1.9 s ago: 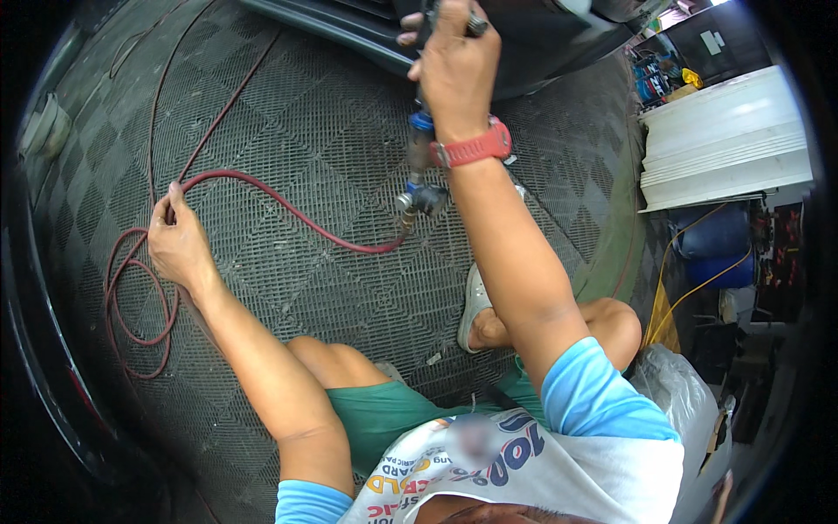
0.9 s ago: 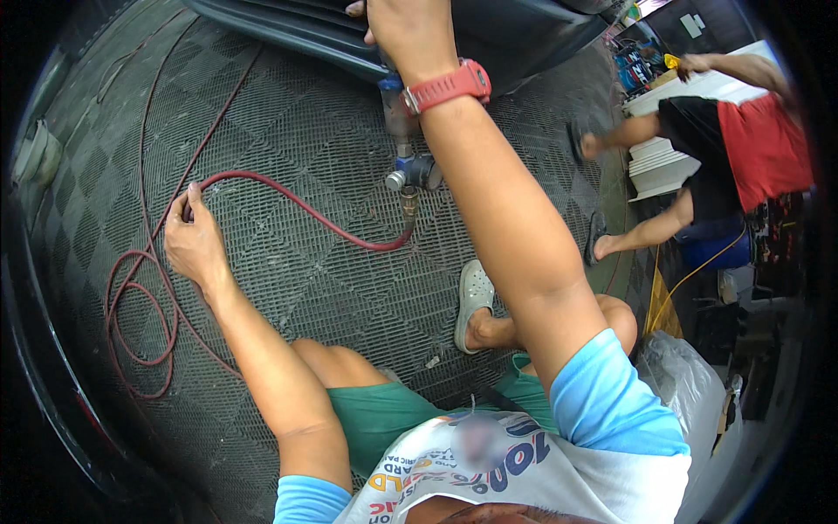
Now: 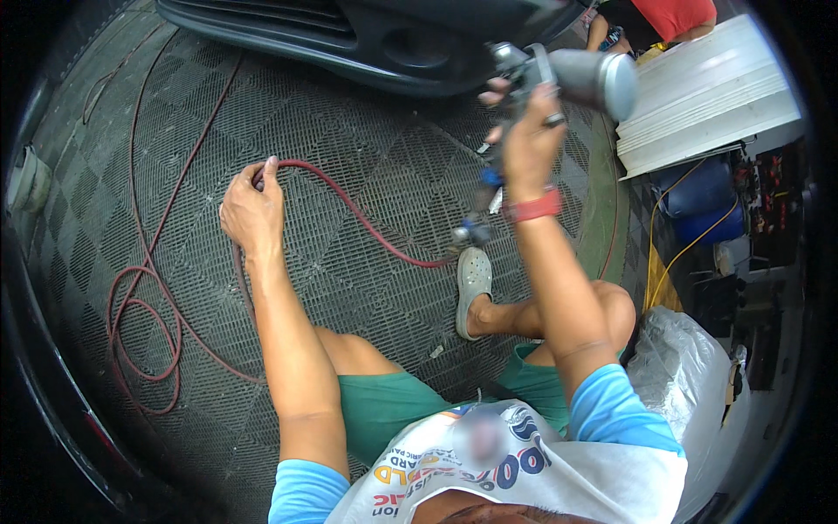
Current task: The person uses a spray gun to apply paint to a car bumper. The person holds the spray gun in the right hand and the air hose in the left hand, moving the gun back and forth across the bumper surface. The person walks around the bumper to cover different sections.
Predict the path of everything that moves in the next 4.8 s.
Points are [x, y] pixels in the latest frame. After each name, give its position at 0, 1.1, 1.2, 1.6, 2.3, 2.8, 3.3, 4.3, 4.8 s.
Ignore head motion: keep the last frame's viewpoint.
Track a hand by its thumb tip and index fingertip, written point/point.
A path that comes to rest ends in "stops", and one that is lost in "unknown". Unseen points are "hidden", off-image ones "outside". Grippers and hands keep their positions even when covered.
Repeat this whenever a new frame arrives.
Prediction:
silver paint spray gun: [534, 81] [446, 94] [439, 88] [466, 89] [475, 74] [419, 57] [373, 93] [364, 84] [370, 86]
red air hose: [295, 162] [209, 183] [192, 190] [177, 179] [234, 109] [237, 128] [189, 142] [239, 170] [251, 172]
left hand: [272, 160]/[259, 168] [160, 204]/[146, 212] [143, 209]/[124, 214] [131, 195]/[109, 202] [232, 102]/[215, 106] [253, 119]/[234, 116] [352, 135]/[362, 115] [362, 77]/[388, 88] [366, 85]/[388, 99]
right hand: [546, 84]/[514, 73] [436, 99]/[449, 85] [432, 92]/[435, 80] [466, 89]/[446, 82] [467, 59]/[460, 71] [396, 52]/[430, 57] [319, 96]/[372, 106] [543, 359]/[583, 324] [541, 348]/[583, 313]

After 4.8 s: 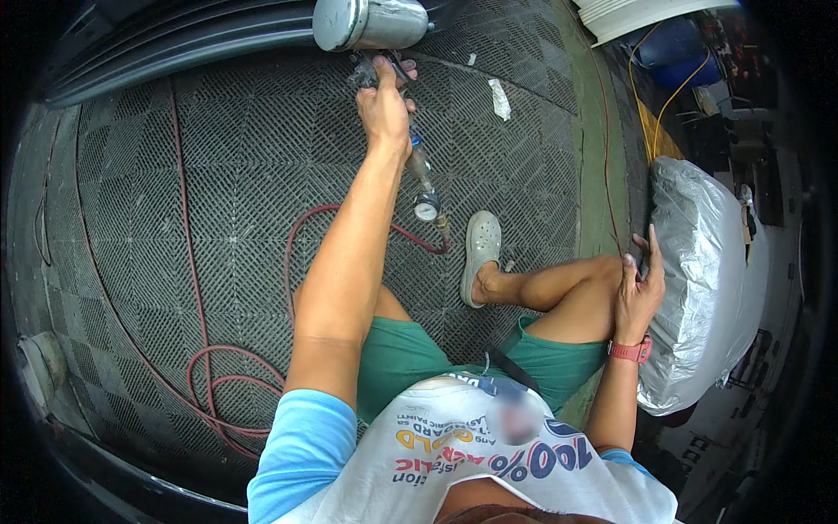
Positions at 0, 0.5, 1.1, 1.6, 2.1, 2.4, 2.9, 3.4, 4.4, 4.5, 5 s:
silver paint spray gun: [380, 55] [375, 61] [467, 103] [435, 76] [466, 80] [482, 76] [478, 64] [530, 83] [489, 93] [461, 85] [567, 75]
red air hose: [308, 214] [301, 212] [228, 211] [217, 203] [226, 223] [210, 248] [261, 339] [291, 250] [219, 200] [213, 208] [239, 216]
left hand: [380, 57]/[402, 62] [383, 64]/[403, 66] [419, 114]/[394, 99] [334, 218]/[295, 186] [336, 214]/[297, 183] [333, 209]/[293, 176] [383, 287]/[354, 234] [272, 272]/[258, 273] [188, 205]/[177, 215] [178, 203]/[168, 216] [202, 244]/[195, 246]
right hand: [629, 257]/[653, 225] [534, 242]/[558, 195] [453, 108]/[446, 90] [417, 75]/[394, 65] [455, 79]/[422, 66] [478, 78]/[455, 64] [525, 72]/[456, 47] [538, 81]/[507, 81] [501, 93]/[469, 87] [472, 91]/[433, 91] [579, 84]/[532, 67]

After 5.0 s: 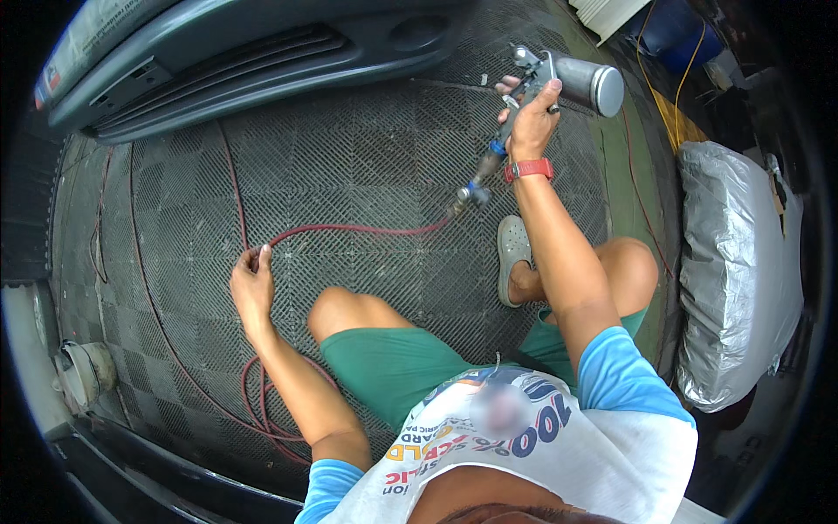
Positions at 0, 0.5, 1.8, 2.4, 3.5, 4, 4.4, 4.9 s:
silver paint spray gun: [545, 76] [382, 74] outside [259, 15] [207, 87] [115, 157] [246, 111] [327, 90]
red air hose: [295, 231] [265, 283] [294, 243] [129, 271] [171, 202] [124, 233] [162, 195] [169, 182]
left hand: [264, 246]/[257, 251] [228, 304]/[223, 308] [256, 288]/[243, 290] [115, 307]/[112, 309] [157, 208]/[156, 211] [115, 247]/[114, 255] [150, 209]/[147, 211] [159, 196]/[154, 197]
right hand: [554, 81]/[517, 76] [405, 72]/[370, 73] outside unknown

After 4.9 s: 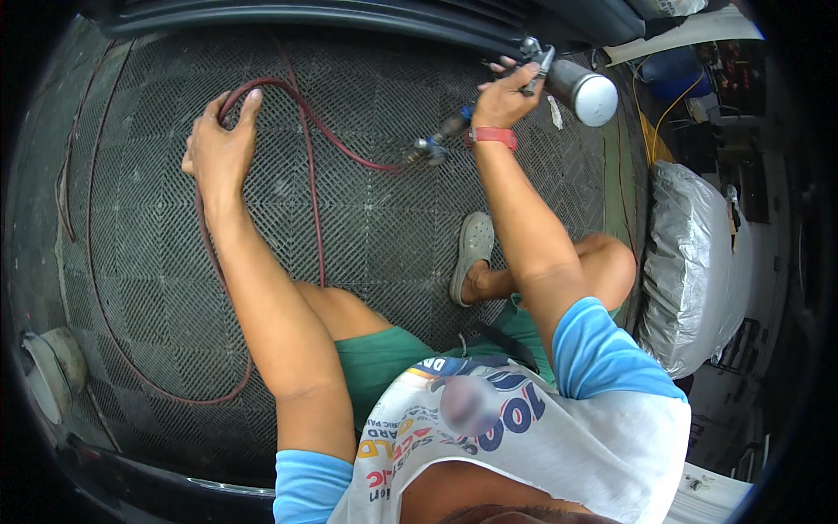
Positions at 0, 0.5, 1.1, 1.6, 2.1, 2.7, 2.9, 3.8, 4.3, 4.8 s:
silver paint spray gun: [541, 68] [545, 71] [319, 25] [514, 43] [548, 56] [409, 12] [294, 25] [570, 94] [353, 61] [284, 68]
red air hose: [268, 81] [236, 56] [199, 127] [269, 107] [303, 103] [234, 132] [174, 156] [319, 115] [273, 175] [150, 230]
left hand: [257, 95]/[220, 101] [222, 98]/[180, 110] [180, 127]/[153, 149] [260, 113]/[220, 122] [317, 117]/[264, 110] [220, 122]/[183, 139] [157, 156]/[129, 180] [337, 124]/[288, 122] [254, 157]/[235, 175] [133, 240]/[125, 259]
right hand: [533, 62]/[543, 54] [540, 57]/[542, 59] outside [512, 36]/[489, 38] [541, 49]/[529, 51] [398, 10]/[387, 10] outside [569, 86]/[553, 89] [337, 75]/[349, 48] [276, 72]/[271, 72]

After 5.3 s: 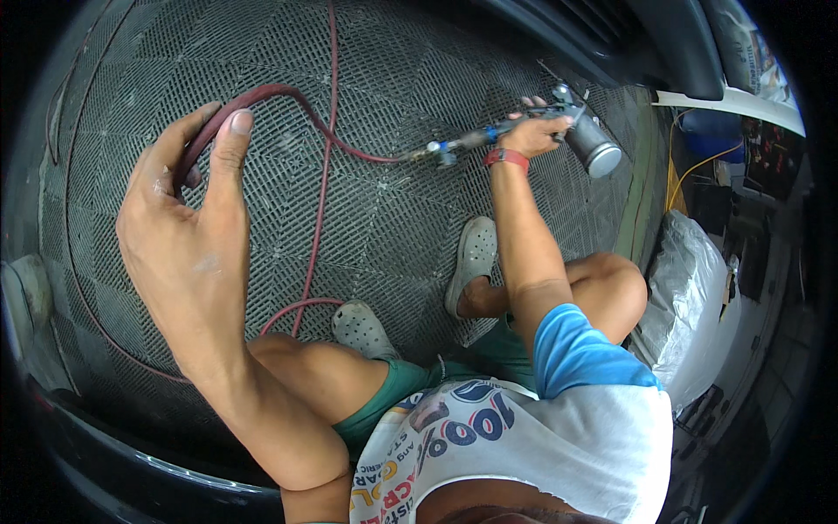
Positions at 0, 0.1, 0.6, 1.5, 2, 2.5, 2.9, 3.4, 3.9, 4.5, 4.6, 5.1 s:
silver paint spray gun: [567, 115] [577, 123] [390, 17] outside outside hidden hidden hidden hidden hidden hidden hidden
red air hose: [268, 90] [276, 73] hidden [27, 217] [75, 308] [60, 299] [26, 314] hidden hidden hidden hidden hidden
left hand: [236, 126]/[202, 131] [241, 118]/[205, 118] [21, 256]/[24, 257] [39, 279]/[43, 285] [76, 400]/[93, 399] [74, 397]/[85, 391] unknown
right hand: [572, 119]/[553, 105] [585, 125]/[566, 112] [397, 16]/[371, 15] outside outside unknown

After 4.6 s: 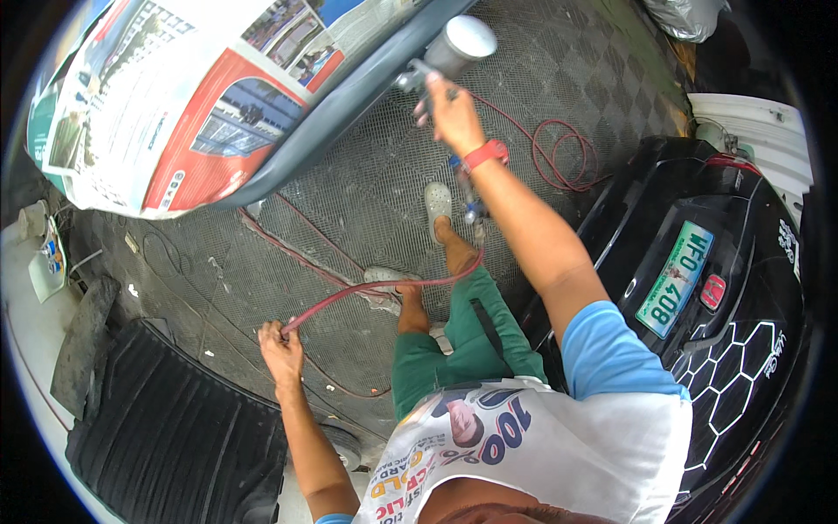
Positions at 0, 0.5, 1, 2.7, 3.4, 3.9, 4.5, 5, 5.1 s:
silver paint spray gun: [429, 73] outside [566, 5] [331, 172] [339, 200] [450, 114] [493, 66] [374, 157] [387, 131]
red air hose: [327, 301] [428, 199] [470, 163] [318, 325] [318, 325] [393, 250] [312, 235] [288, 252] [290, 248]
left hand: [291, 324]/[282, 330] [390, 254]/[374, 261] [436, 219]/[419, 224] [366, 229]/[370, 220] [369, 220]/[370, 207] [390, 255]/[381, 253] [302, 275]/[296, 280] [282, 291]/[271, 299] [284, 290]/[271, 297]
right hand: [429, 75]/[416, 89] outside outside [337, 174]/[325, 185] [344, 215]/[330, 197] [462, 115]/[435, 109] [501, 67]/[484, 60] [382, 162]/[366, 154] [392, 136]/[376, 136]

